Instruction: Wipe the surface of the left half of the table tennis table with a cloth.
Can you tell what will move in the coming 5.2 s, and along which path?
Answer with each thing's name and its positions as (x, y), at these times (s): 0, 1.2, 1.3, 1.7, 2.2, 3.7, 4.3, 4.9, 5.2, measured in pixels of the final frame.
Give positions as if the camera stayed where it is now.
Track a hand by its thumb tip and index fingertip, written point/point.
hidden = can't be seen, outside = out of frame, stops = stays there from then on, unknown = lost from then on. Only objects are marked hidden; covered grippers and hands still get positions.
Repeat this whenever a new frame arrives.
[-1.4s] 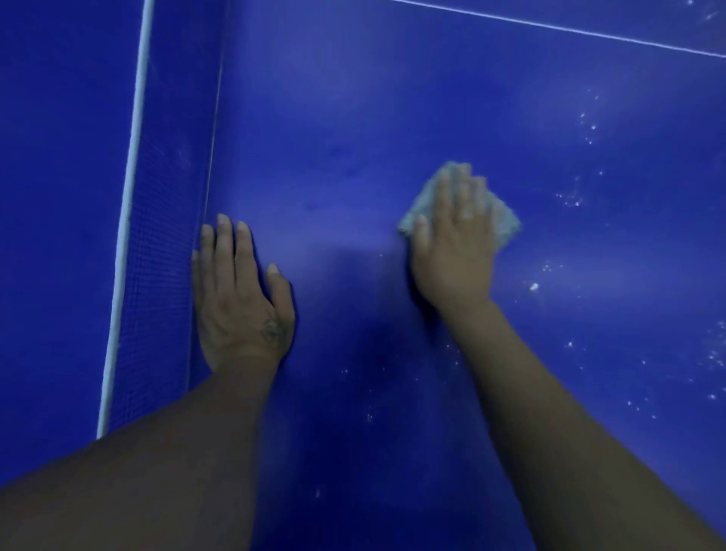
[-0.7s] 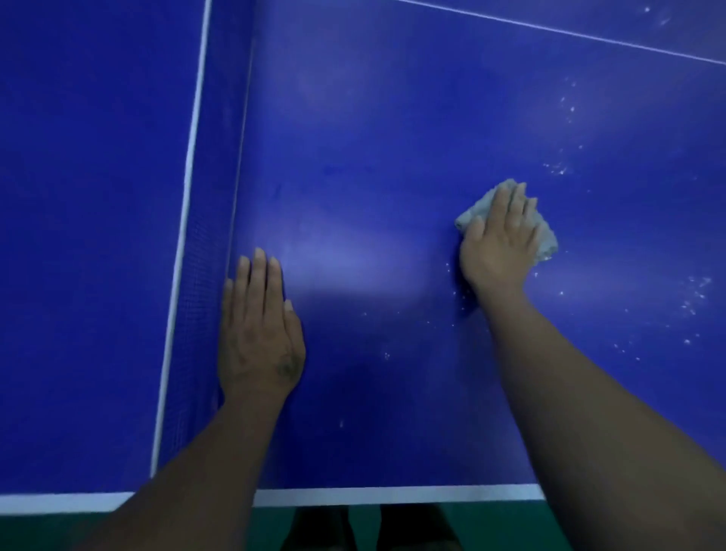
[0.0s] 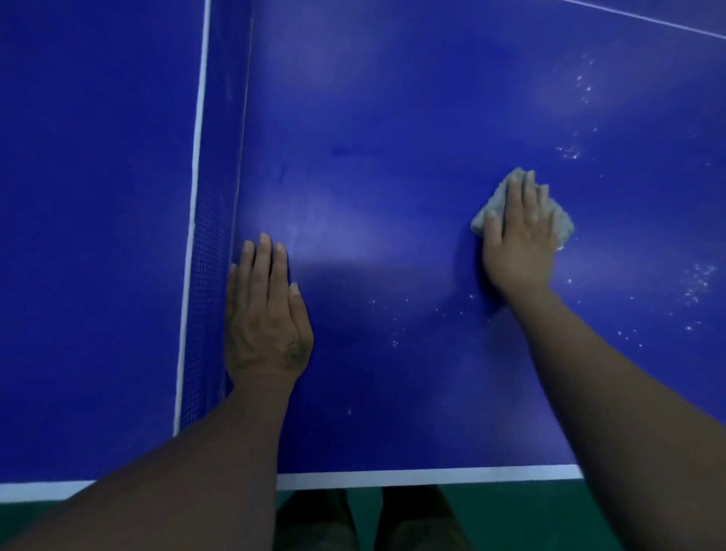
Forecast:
light blue cleaning cloth: (523, 217) (475, 329) (516, 311) (378, 405) (550, 304) (554, 218) (547, 227) (558, 280) (494, 171)
left hand: (284, 283)/(264, 246) (283, 286)/(266, 245) (284, 286)/(268, 245) (280, 286)/(273, 248) (286, 289)/(276, 248) (432, 282)/(404, 247) (428, 284)/(403, 249) (426, 278)/(401, 250) (438, 180)/(426, 165)
right hand: (496, 211)/(522, 178) (446, 344)/(446, 297) (486, 319)/(500, 275) (338, 422)/(344, 371) (516, 308)/(528, 266) (524, 227)/(532, 185) (515, 238)/(527, 197) (523, 290)/(542, 247) (464, 183)/(474, 138)

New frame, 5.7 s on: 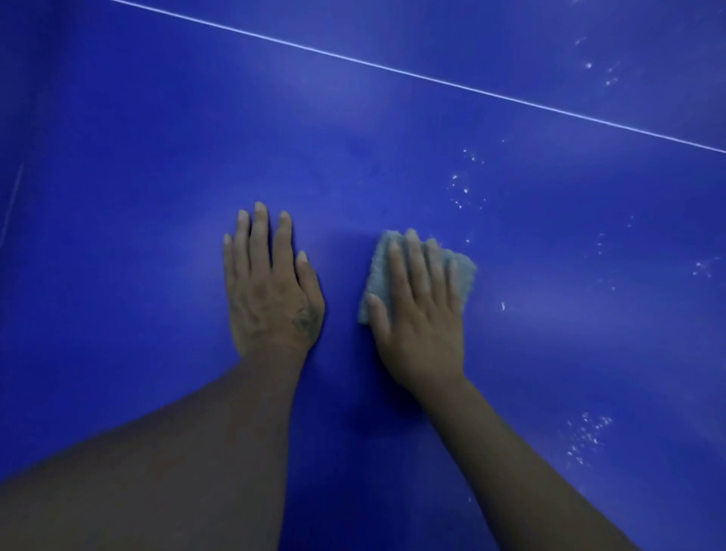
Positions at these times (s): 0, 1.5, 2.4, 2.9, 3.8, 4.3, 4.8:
light blue cleaning cloth: (416, 285) (392, 207) (502, 239) (402, 320) (495, 375) (423, 205) (430, 278)
left hand: (293, 251)/(270, 212) (286, 254)/(269, 215) (284, 254)/(266, 217) (285, 252)/(266, 214) (289, 380)/(260, 337) (279, 400)/(252, 357) (278, 402)/(252, 360)
right hand: (377, 292)/(402, 244) (352, 216)/(373, 167) (463, 241)/(494, 198) (362, 340)/(375, 285) (454, 385)/(474, 332) (381, 214)/(402, 163) (400, 297)/(402, 247)

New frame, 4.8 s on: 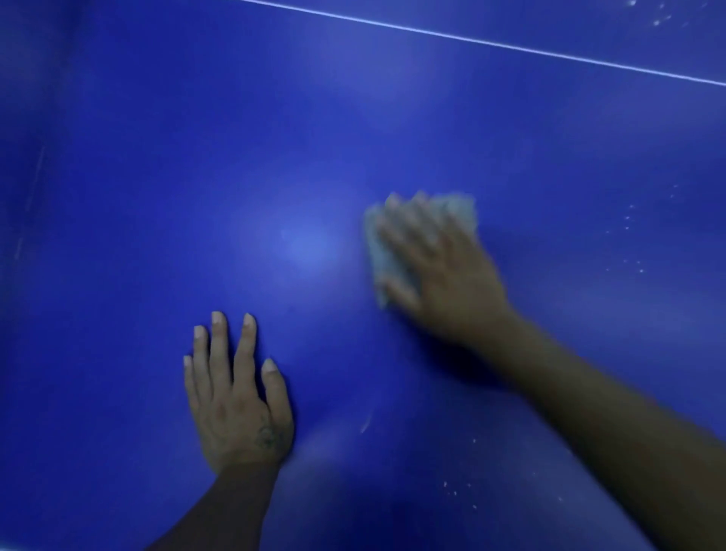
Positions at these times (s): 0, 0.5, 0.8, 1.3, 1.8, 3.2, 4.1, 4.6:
light blue cleaning cloth: (421, 248) (396, 365) (365, 394) (472, 402) (468, 362) outside outside outside
left hand: (260, 362)/(237, 320) (261, 361)/(236, 319) (261, 362)/(236, 319) (261, 361)/(235, 319) (259, 366)/(234, 320) (260, 493)/(242, 442) (258, 493)/(242, 444) (259, 500)/(245, 448)
right hand: (387, 267)/(392, 214) (355, 380)/(369, 323) (343, 428)/(333, 368) (429, 402)/(466, 355) (424, 353)/(470, 314) outside/(412, 533) outside/(533, 542) outside/(433, 550)

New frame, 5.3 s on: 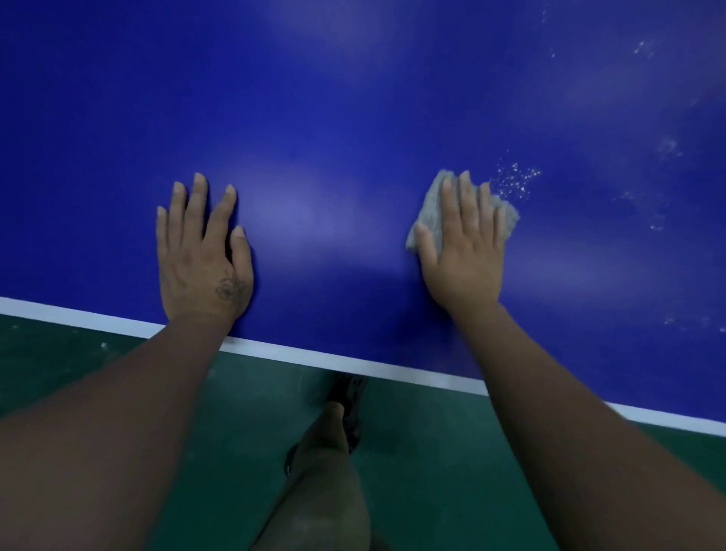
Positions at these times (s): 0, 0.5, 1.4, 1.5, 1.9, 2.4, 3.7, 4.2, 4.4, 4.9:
light blue cleaning cloth: (462, 223) (417, 305) (452, 244) (488, 193) (509, 135) (548, 120) (487, 0) (580, 18) outside (638, 17)
left hand: (233, 224)/(218, 183) (234, 225)/(218, 188) (337, 268)/(307, 250) (366, 241)/(327, 224) (390, 196)/(339, 181) (382, 201)/(336, 185) stops
right hand: (427, 226)/(458, 182) (380, 316)/(405, 267) (433, 277)/(413, 227) (466, 221)/(454, 172) (479, 152)/(485, 102) (519, 139)/(529, 87) (457, 13)/outside (549, 21)/outside outside outside

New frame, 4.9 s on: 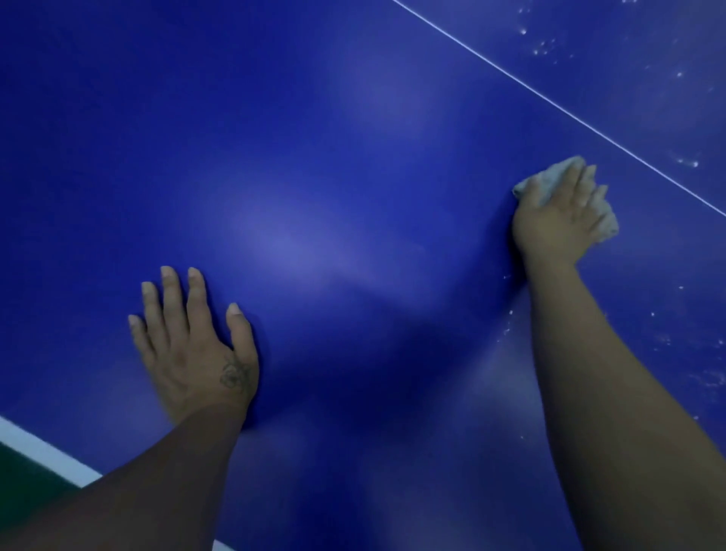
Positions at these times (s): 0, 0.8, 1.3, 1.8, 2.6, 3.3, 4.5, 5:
light blue cleaning cloth: (566, 207) (510, 249) (522, 269) (385, 274) (400, 317) (395, 435) (431, 467) (520, 491)
left hand: (225, 307)/(177, 274) (234, 316)/(193, 286) (255, 351)/(212, 316) (255, 353)/(215, 318) (255, 355)/(216, 321) (270, 426)/(232, 384) (251, 429)/(229, 386) (260, 431)/(238, 389)
right hand: (541, 181)/(581, 168) (477, 241)/(512, 205) (486, 272)/(514, 232) (342, 283)/(365, 233) (354, 329)/(376, 275) (353, 454)/(370, 396) (388, 480)/(415, 420) (479, 505)/(493, 447)

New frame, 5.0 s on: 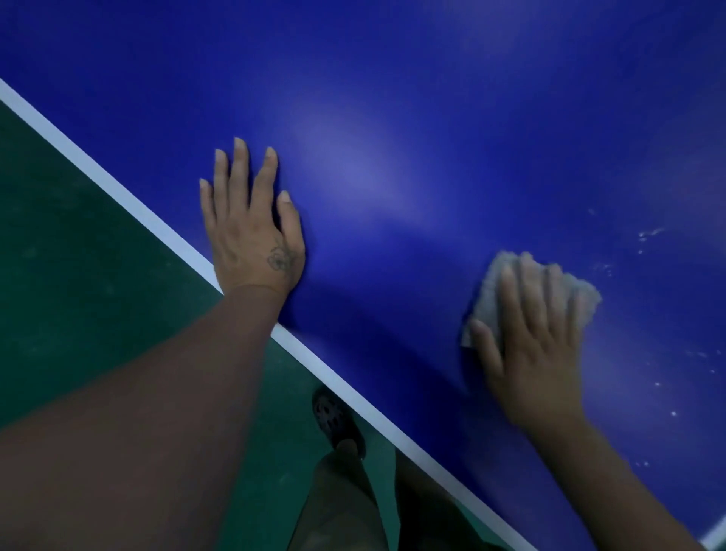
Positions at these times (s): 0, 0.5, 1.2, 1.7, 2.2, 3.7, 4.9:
light blue cleaning cloth: (530, 312) (613, 205) (622, 221) (505, 392) (602, 258) (665, 326) (673, 411)
left hand: (277, 191)/(261, 148) (280, 204)/(255, 161) (388, 333)/(364, 291) (386, 332)/(363, 292) (389, 333)/(366, 292) (394, 332)/(369, 291) (501, 459)/(462, 427)
right hand: (481, 320)/(511, 271) (570, 204)/(606, 154) (576, 223)/(608, 172) (469, 422)/(467, 368) (556, 260)/(594, 209) (619, 325)/(656, 275) (642, 440)/(619, 391)

